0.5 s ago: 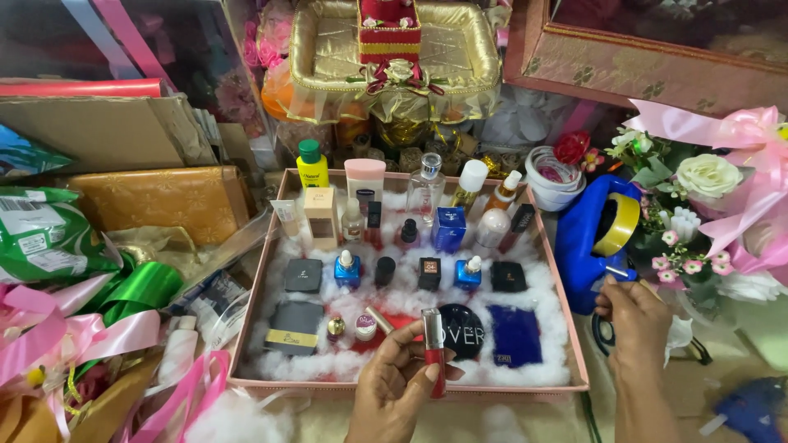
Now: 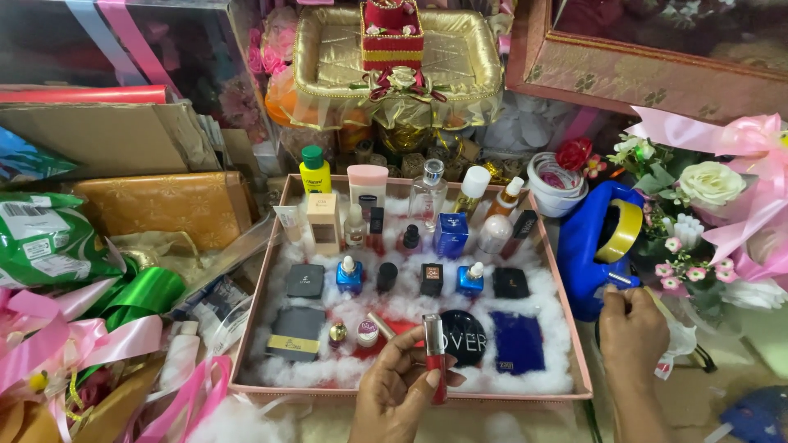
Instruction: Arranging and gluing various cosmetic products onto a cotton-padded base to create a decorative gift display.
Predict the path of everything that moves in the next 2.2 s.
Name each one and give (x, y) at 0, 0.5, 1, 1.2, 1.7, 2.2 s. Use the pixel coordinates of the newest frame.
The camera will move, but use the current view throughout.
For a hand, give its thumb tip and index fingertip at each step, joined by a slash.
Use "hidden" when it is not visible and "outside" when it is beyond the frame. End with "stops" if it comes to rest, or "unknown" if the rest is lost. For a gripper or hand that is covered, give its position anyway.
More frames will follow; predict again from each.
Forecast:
red lip gloss tube with silver cap: (436, 357) (422, 346) (412, 344) (409, 342) (404, 337) (404, 338)
left hand: (436, 372)/(430, 330) (413, 355)/(429, 328) (405, 349)/(424, 334) (403, 347)/(421, 327) (401, 347)/(416, 326) (404, 354)/(417, 326)
right hand: (614, 290)/(612, 312) (604, 304)/(594, 314) (447, 381)/(436, 388) (435, 377)/(426, 385) (422, 367)/(416, 367) (420, 363)/(410, 351)

